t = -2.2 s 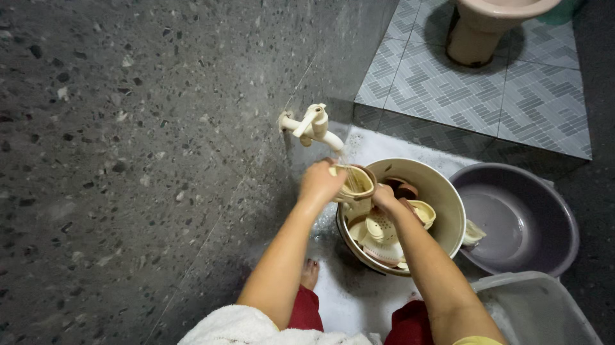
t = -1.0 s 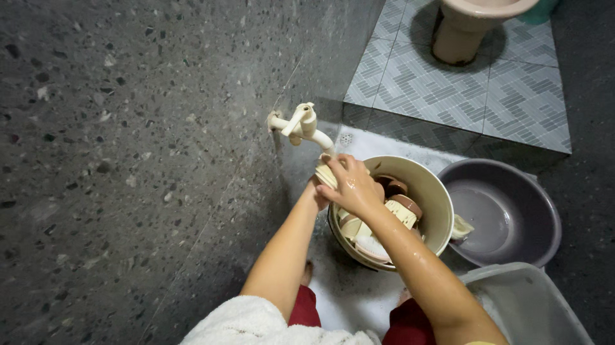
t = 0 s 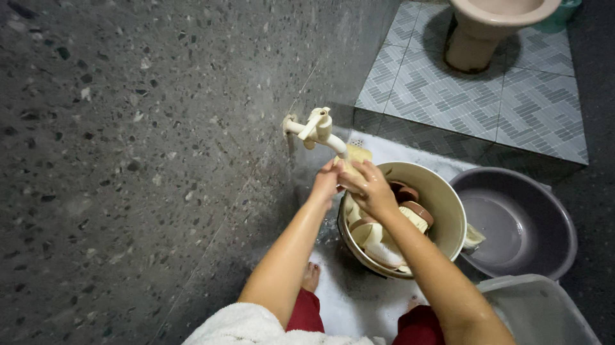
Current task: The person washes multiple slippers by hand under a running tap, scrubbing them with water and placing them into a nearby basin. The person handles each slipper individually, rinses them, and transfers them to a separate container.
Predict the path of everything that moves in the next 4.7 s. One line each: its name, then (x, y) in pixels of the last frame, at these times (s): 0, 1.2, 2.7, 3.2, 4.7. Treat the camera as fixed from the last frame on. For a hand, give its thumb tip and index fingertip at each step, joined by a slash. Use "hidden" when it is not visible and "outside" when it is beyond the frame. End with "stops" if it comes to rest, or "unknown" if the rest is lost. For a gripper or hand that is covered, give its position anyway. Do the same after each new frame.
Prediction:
cream clog with brown strap: (354, 165) (358, 186) (358, 196) (393, 176) (488, 244)
cream clog with brown strap: (413, 218) (413, 218) (413, 218) (413, 218) (506, 155)
left hand: (339, 165)/(343, 161) (344, 167)/(339, 160) (347, 181)/(350, 174) (357, 176)/(363, 175) (392, 187)/(391, 175)
right hand: (352, 193)/(344, 173) (372, 187)/(363, 197) (384, 177)/(380, 191) (417, 156)/(421, 151) (480, 253)/(488, 243)

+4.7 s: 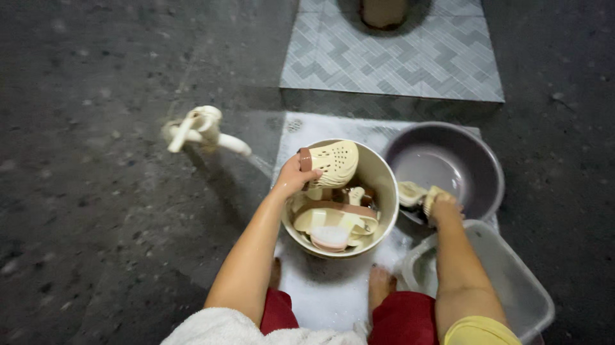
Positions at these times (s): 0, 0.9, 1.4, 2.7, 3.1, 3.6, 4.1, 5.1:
cream clog with brown strap: (434, 200) (445, 206) stops
cream clog with brown strap: (329, 164) (193, 235) (229, 219) (225, 217) (249, 226) (257, 221) (273, 204) (257, 191)
left hand: (322, 172)/(319, 159) (269, 182)/(269, 175) (272, 177)/(265, 175) (250, 182)/(239, 188) (274, 207)/(281, 183) (284, 182)/(281, 178) (282, 188)/(286, 167) (271, 176)/(266, 157)
right hand: (430, 211)/(435, 199) (267, 175)/(265, 166) (288, 165)/(299, 168) (298, 179)/(290, 187) (308, 177)/(305, 181) (311, 170)/(304, 179) (325, 161)/(320, 163) (330, 147)/(323, 150)

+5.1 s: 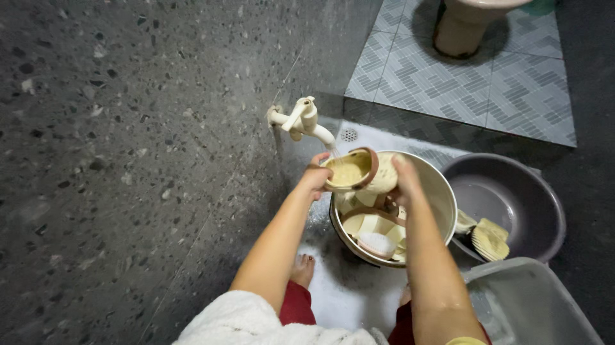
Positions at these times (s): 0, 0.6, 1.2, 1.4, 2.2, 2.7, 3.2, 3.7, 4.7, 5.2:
cream clog with brown strap: (359, 172) (338, 173) (401, 175) (413, 176) (475, 201) (468, 193) stops
cream strap sandal with tan sole: (372, 229) (372, 229) (384, 225) (393, 225) (376, 173) (354, 189) (365, 192) (361, 197) (361, 181) (496, 158)
cream strap sandal with tan sole: hidden hidden hidden hidden hidden (384, 192) (384, 192) (384, 192) (384, 192) (372, 197)
left hand: (333, 173)/(330, 156) (315, 152)/(316, 153) (362, 201)/(361, 193) (365, 205)/(364, 197) (347, 166)/(340, 151) (327, 175)/(321, 164) (356, 185)/(355, 160) (346, 186)/(346, 167) (346, 164)/(332, 151) (367, 186)/(367, 184)
right hand: (395, 157)/(386, 160) (364, 167)/(351, 169) (407, 166)/(421, 142) (418, 173)/(429, 147) (466, 202)/(477, 189) (453, 195)/(464, 171) (455, 199)/(454, 194) (456, 156)/(455, 147) (360, 171)/(361, 140) (510, 160)/(529, 143)

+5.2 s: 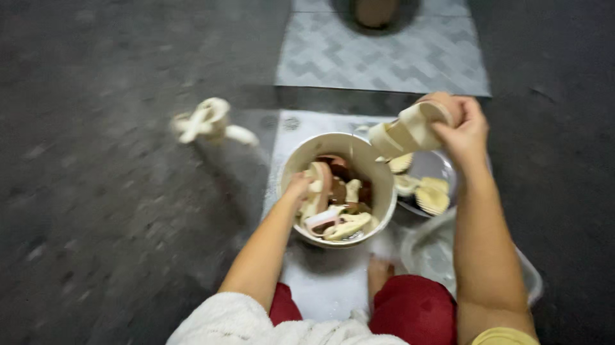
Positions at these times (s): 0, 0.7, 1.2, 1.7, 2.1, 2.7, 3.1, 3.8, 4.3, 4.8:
cream strap sandal with tan sole: (413, 128) (429, 178) stops
cream strap sandal with tan sole: (317, 189) (312, 193) (274, 183) (254, 189) (255, 185) (274, 174) (252, 178) (303, 172) (474, 130) (459, 177)
left hand: (313, 177)/(314, 174) (294, 172)/(306, 177) (253, 155)/(268, 158) (216, 168)/(240, 163) (228, 165)/(247, 162) (256, 155)/(266, 153) (250, 156)/(266, 150) (294, 156)/(299, 152) (330, 189)/(321, 183) (333, 197)/(330, 201)
right hand: (429, 125)/(443, 105) (422, 196)/(426, 173) (357, 144)/(361, 133) (235, 189)/(231, 164) (279, 166)/(288, 157) (292, 149)/(280, 157) (245, 190)/(271, 142) (318, 152)/(319, 128) (507, 129)/(517, 101) (457, 184)/(481, 165)

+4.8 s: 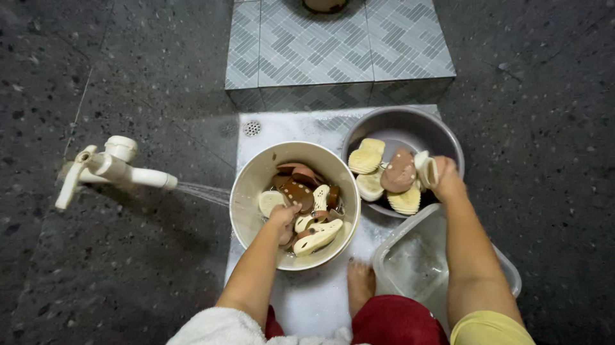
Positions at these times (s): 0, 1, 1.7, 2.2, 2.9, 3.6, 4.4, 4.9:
cream strap sandal with tan sole: (427, 172) (439, 184) stops
small brown strappy sandal: (287, 230) (187, 226) (140, 241) (162, 233) (179, 233) (236, 203) (407, 143) (398, 153)
white perforated clog: (271, 202) (271, 202) (271, 202) (271, 202) (271, 202) (271, 202) (290, 207) (252, 181)
left hand: (302, 203)/(299, 207) (221, 185)/(222, 177) (202, 182)/(196, 166) (214, 185)/(205, 175) (206, 187)/(206, 173) (235, 183)/(237, 179) (282, 217)/(270, 201) (237, 180)/(232, 165)
right hand: (427, 177)/(450, 155) (217, 188)/(217, 174) (219, 212)/(213, 175) (230, 199)/(221, 173) (243, 189)/(240, 177) (280, 165)/(277, 150) (426, 140)/(423, 126) (394, 152)/(405, 136)

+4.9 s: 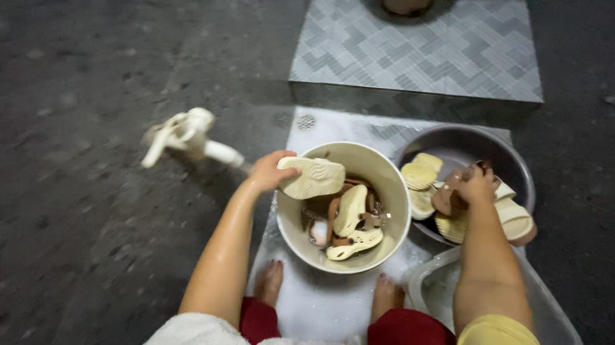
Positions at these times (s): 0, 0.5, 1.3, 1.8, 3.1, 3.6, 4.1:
small brown strappy sandal: (467, 178) (438, 205) stops
white perforated clog: (311, 177) (276, 173) (286, 205) (292, 225) (284, 202) (268, 194) (283, 196)
left hand: (296, 173)/(292, 157) (273, 192)/(267, 165) (289, 217)/(281, 188) (272, 194)/(260, 175) (252, 177)/(258, 168) (250, 184)/(239, 176) (265, 186)/(259, 177)
right hand: (456, 175)/(473, 160) (310, 150)/(319, 137) (315, 193)/(313, 156) (310, 199)/(290, 181) (324, 175)/(311, 179) (305, 181)/(293, 186) (318, 182)/(313, 182)

